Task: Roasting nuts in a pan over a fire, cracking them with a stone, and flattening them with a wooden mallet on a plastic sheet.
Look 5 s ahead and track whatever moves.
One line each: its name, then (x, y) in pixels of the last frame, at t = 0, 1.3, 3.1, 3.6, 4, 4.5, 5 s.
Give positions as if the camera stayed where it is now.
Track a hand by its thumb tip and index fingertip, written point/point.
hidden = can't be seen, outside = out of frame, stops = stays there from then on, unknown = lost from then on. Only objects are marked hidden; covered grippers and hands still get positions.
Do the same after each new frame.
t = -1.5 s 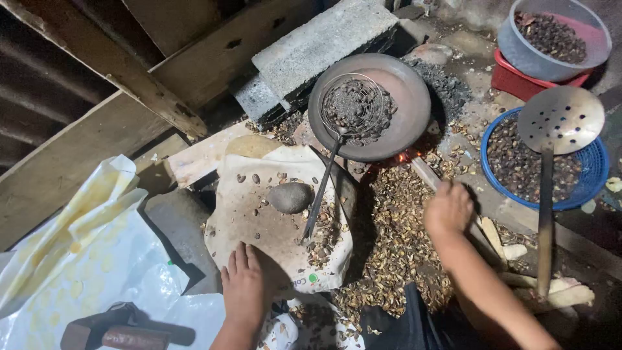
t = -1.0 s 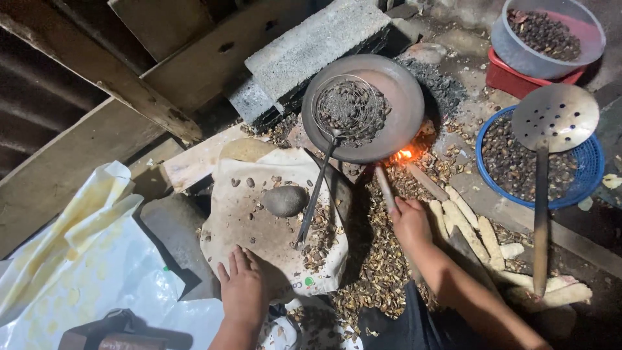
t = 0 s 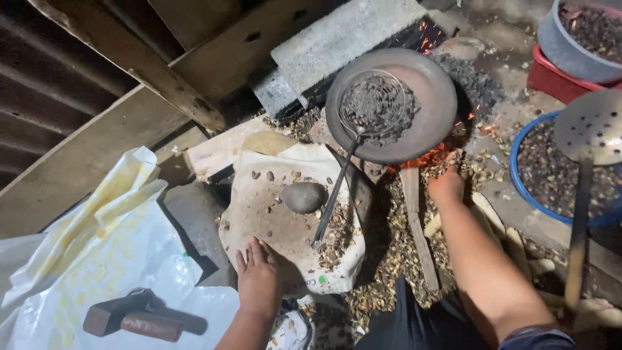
wire skimmer with long metal handle: (358, 137) (358, 137) (390, 133) (389, 119) (394, 138) stops
long firewood stick: (453, 163) (445, 192) stops
left hand: (271, 270)/(258, 242) (272, 267)/(259, 242) (277, 245)/(269, 227) unknown
right hand: (433, 178)/(451, 170) (448, 196)/(456, 188) (434, 202)/(432, 180) (443, 176)/(439, 160) (456, 202)/(449, 182) (446, 161)/(444, 153) (362, 114)/(377, 108)

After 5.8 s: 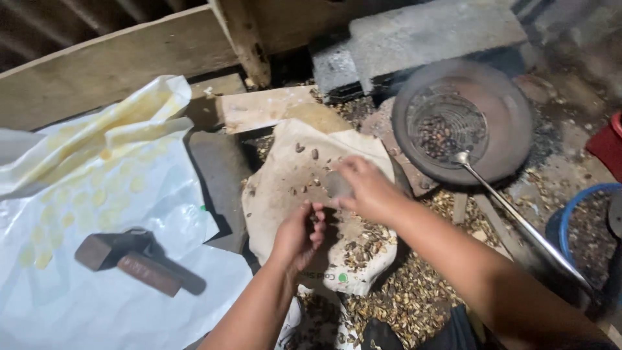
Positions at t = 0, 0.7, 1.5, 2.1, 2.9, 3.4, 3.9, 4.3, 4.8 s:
rounded gray stone: (340, 185) (366, 213) (349, 219) (335, 216) (333, 218) (333, 212) (322, 207) (320, 207) (298, 219)
handful of nuts: (313, 222) (308, 229) (301, 239) stops
left hand: (307, 201)/(320, 206) (332, 226)/(323, 221) (323, 225)/(316, 219) (312, 223)/(307, 219) (313, 225)/(305, 218) (297, 231)/(295, 218) (308, 228)/(294, 210) (293, 228)/(294, 217) (292, 236)/(268, 212)
right hand: (340, 199)/(336, 169) (357, 232)/(361, 204) (338, 232)/(344, 207) (327, 230)/(335, 206) (323, 233)/(325, 206) (321, 224)/(327, 199) (311, 222)/(313, 195) (313, 222)/(317, 197) (296, 233)/(290, 208)

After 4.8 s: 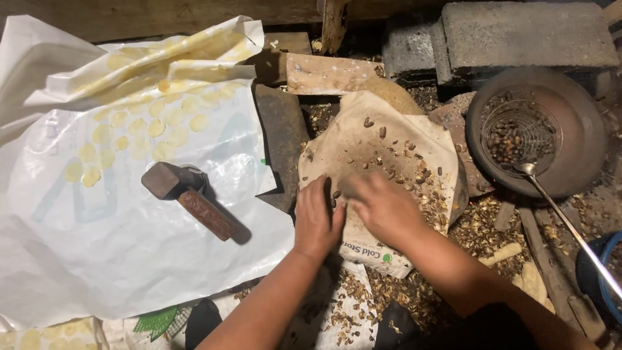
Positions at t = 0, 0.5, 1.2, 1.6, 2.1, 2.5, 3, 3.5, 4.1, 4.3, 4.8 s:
rounded gray stone: (354, 187) (357, 190) (356, 180) (335, 184) (337, 185) (409, 163) stops
handful of nuts: (338, 199) (338, 199) (338, 199) (338, 199) (338, 199) (338, 199) (338, 199) (415, 215) (375, 203) (364, 200) (328, 208)
left hand: (344, 201)/(327, 173) (342, 193)/(340, 185) (341, 189)/(339, 181) (348, 212)/(319, 176) (359, 223)/(323, 177) (341, 207)/(332, 186) (331, 187)/(335, 185) (361, 199)/(366, 195) (307, 164)/(306, 175) (317, 170)/(317, 189) (299, 175)/(335, 182)
right hand: (354, 198)/(352, 173) (357, 200)/(357, 175) (357, 194)/(361, 171) (339, 199)/(335, 174) (340, 198)/(334, 177) (397, 193)/(396, 186) (374, 215)/(375, 208) (406, 205)/(399, 201) (363, 207)/(363, 197) (357, 205)/(358, 197) (348, 207)/(349, 198)

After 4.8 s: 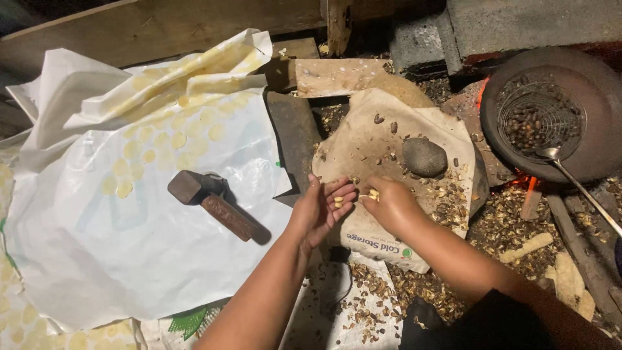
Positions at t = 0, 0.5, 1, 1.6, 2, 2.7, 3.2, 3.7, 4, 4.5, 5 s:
square-headed mallet with wooden handle: (192, 188) (192, 188) (191, 181) (248, 29) (239, 73) (233, 104) (213, 75) (229, 111) (208, 87) (211, 118) (193, 98)
handful of nuts: (340, 201) (291, 115) (138, 173) (250, 110) (222, 134) hidden hidden hidden (214, 149) (186, 167) (206, 159)
left hand: (312, 173)/(348, 177) (274, 80)/(293, 103) (103, 147)/(130, 143) (250, 115)/(243, 113) (221, 135)/(220, 131) (211, 141)/(208, 136) (232, 139)/(224, 136) (193, 156)/(193, 152) (211, 148)/(202, 130) (182, 167)/(180, 161) (206, 163)/(195, 159)
right hand: (362, 201)/(362, 192) (406, 161)/(397, 150) (199, 206)/(217, 195) (242, 68)/(252, 85) (240, 98)/(264, 105) (234, 121)/(260, 118) (213, 103)/(242, 104) (231, 136)/(256, 130) (214, 113)/(232, 117) (212, 142)/(241, 135) (180, 138)/(204, 144)

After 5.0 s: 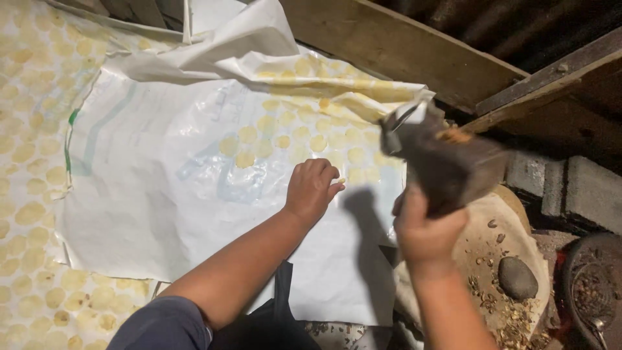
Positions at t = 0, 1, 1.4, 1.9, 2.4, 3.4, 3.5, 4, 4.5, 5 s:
square-headed mallet with wooden handle: (451, 165) (372, 160) (404, 157) (353, 174) (390, 158) (307, 179) (308, 160) (291, 164) (288, 149) (288, 133)
handful of nuts: (340, 181) hidden hidden hidden (302, 187) hidden hidden hidden hidden hidden
left hand: (341, 186)/(334, 176) (322, 195)/(322, 189) (324, 196)/(326, 171) (292, 191)/(292, 184) (303, 191)/(299, 186) (260, 187)/(268, 173) (271, 180)/(272, 161) (236, 173)/(238, 159) (234, 171)/(240, 157) (238, 172)/(240, 154)
right hand: (403, 184)/(405, 194) (357, 186)/(373, 193) (382, 187)/(392, 196) (344, 198)/(363, 202) (352, 188)/(354, 207) (308, 201)/(327, 203) (306, 188)/(328, 194) (292, 187)/(311, 188) (289, 177)/(313, 178) (289, 160)/(312, 161)

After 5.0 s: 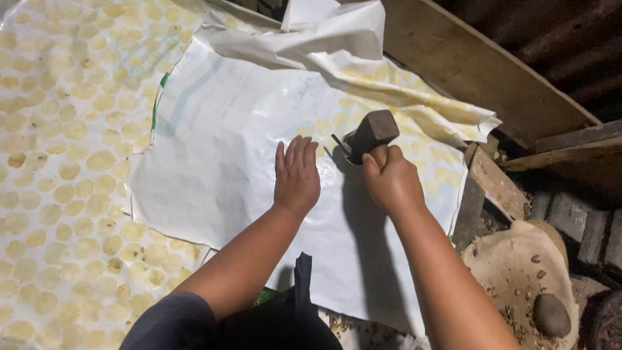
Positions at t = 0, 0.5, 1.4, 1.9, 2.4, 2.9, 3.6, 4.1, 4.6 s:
rounded gray stone: (551, 315) (551, 315) (551, 315) (551, 315) (551, 315) (555, 319) (561, 325) (540, 338) (530, 325)
square-headed mallet with wooden handle: (372, 134) (363, 169) (454, 228) stops
white plastic sheet: (297, 170) (297, 170) (299, 154) (370, 151) stops
left hand: (310, 162)/(318, 145) (311, 165)/(316, 147) (322, 142)/(301, 111) (394, 183)/(439, 152) (606, 344)/outside (555, 306)/(558, 316) (510, 321)/(507, 314) (514, 328)/(516, 315) (515, 316)/(514, 310)
right hand: (367, 160)/(384, 165) (358, 192)/(373, 192) (435, 266)/(445, 266) outside (619, 334)/(613, 339) (582, 328)/(576, 313) (561, 336)/(571, 321) (538, 348)/(555, 331) (537, 336)/(544, 318)

